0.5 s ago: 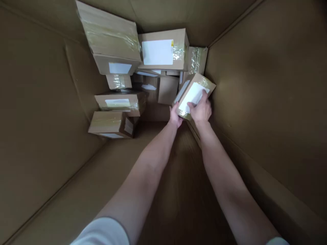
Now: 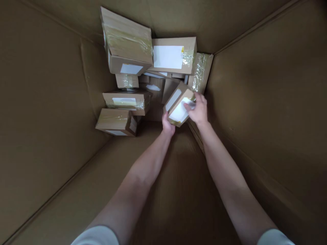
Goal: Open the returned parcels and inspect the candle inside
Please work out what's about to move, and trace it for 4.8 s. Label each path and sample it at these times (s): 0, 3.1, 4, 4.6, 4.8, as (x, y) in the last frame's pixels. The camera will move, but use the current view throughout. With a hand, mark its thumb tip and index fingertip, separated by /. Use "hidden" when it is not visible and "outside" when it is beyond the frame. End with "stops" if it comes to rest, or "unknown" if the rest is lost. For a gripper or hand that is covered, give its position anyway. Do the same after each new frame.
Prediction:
long cardboard parcel with white labels: (173, 56) (176, 129) hidden outside outside
left hand: (167, 109)/(174, 107) (142, 115)/(146, 110) unknown
right hand: (185, 103)/(193, 91) (206, 124)/(197, 125) unknown

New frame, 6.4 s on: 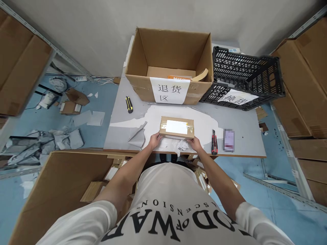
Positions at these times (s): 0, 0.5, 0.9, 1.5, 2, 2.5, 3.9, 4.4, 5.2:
left hand: (164, 135)/(164, 132) (163, 127)/(163, 133) (160, 135)/(160, 131) (162, 133)/(162, 132) (163, 127)/(161, 131) (162, 138)/(162, 132) (163, 139)/(163, 136) (164, 127)/(162, 132) (169, 132)/(169, 132)
right hand: (187, 139)/(187, 135) (189, 131)/(188, 134) (191, 138)/(191, 133) (191, 133)/(192, 133) (191, 128)/(192, 132) (191, 139)/(190, 132) (187, 142)/(189, 136) (192, 130)/(194, 135) (212, 143)/(216, 142)

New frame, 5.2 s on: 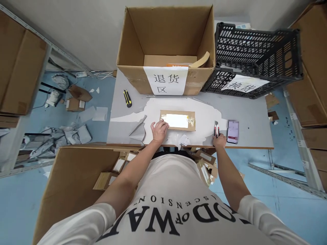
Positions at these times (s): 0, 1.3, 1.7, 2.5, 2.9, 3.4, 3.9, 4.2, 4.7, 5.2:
red and black utility knife: (217, 130) (206, 122) (210, 125) (205, 130) (205, 139) (200, 131) (200, 109) (190, 101) (198, 124) (190, 134)
left hand: (167, 126)/(168, 126) (167, 130)/(172, 127) (172, 131)/(172, 122) (177, 133)/(173, 112) (177, 133)/(173, 112) (164, 111)/(163, 106) (163, 120)/(161, 119) (169, 134)/(167, 133) (166, 114)/(163, 111) (172, 104)/(172, 104)
right hand: (214, 136)/(218, 135) (216, 124)/(201, 120) (213, 129)/(211, 120) (206, 135)/(205, 126) (205, 145)/(204, 136) (198, 134)/(198, 132) (199, 109)/(199, 109) (188, 100)/(189, 100) (197, 127)/(196, 126) (189, 137)/(189, 136)

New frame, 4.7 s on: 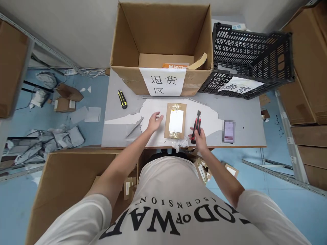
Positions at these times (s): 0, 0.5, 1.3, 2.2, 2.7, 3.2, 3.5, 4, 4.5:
red and black utility knife: (197, 127) (189, 137) (195, 111) (198, 126) (200, 133) (213, 136) (206, 131) (204, 127) (203, 125)
left hand: (163, 116)/(161, 113) (170, 106)/(169, 105) (158, 126)/(156, 127) (172, 131)/(168, 110) (172, 131)/(167, 110) (172, 132)/(168, 111) (170, 135)/(169, 120) (170, 139)/(169, 125) (170, 141)/(169, 125)
right hand: (195, 129)/(194, 128) (188, 139)/(187, 137) (192, 109)/(193, 111) (197, 130)/(198, 121) (200, 137)/(197, 128) (212, 140)/(211, 130) (208, 136)/(208, 124) (203, 134)/(205, 127) (179, 122)/(178, 111)

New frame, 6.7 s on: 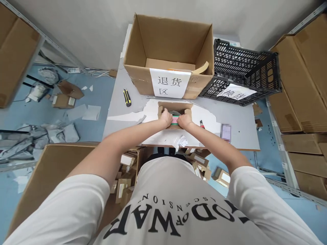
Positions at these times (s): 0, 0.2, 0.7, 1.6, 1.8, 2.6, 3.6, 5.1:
long cardboard parcel with white labels: (175, 116) (175, 119) (175, 120) (175, 121) (175, 120) (173, 120) (163, 101) (163, 101)
green and pink product box: (175, 120) (175, 120) (175, 120) (172, 120) (172, 119) (173, 117) (178, 128) (182, 128)
left hand: (173, 125)/(169, 123) (169, 127)/(161, 114) (168, 131)/(157, 111) (170, 138)/(166, 128) (170, 137)/(167, 127) (170, 137)/(167, 127) (169, 132)/(169, 118) (181, 136)/(177, 126)
right hand: (177, 123)/(178, 123) (183, 124)/(188, 114) (187, 124)/(191, 112) (184, 125)/(181, 118) (184, 123)/(182, 116) (173, 121)/(173, 115) (179, 133)/(177, 127) (191, 129)/(185, 125)

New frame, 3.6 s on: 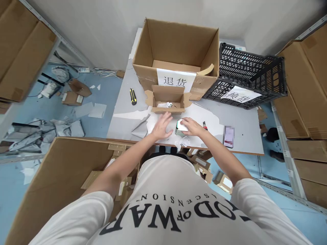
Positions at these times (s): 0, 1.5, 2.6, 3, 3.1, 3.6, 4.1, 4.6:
green and pink product box: (181, 127) (185, 128) (185, 127) (183, 128) (183, 129) (185, 130) (181, 130) (203, 135)
white candle in a tall glass: hidden hidden (185, 126) (183, 127) (183, 128) (189, 123) (199, 110) (186, 116)
left hand: (172, 130)/(173, 117) (184, 135)/(181, 125) (185, 136)/(184, 120) (185, 136)/(185, 121) (185, 136)/(185, 121) (185, 137)/(184, 119) (191, 135)/(179, 114) (174, 135)/(178, 129)
right hand: (183, 132)/(181, 126) (194, 128)/(189, 125) (190, 128)/(187, 128) (182, 132)/(186, 122) (183, 131)/(186, 122) (194, 124)/(194, 114) (216, 97)/(218, 85) (196, 103)/(197, 89)

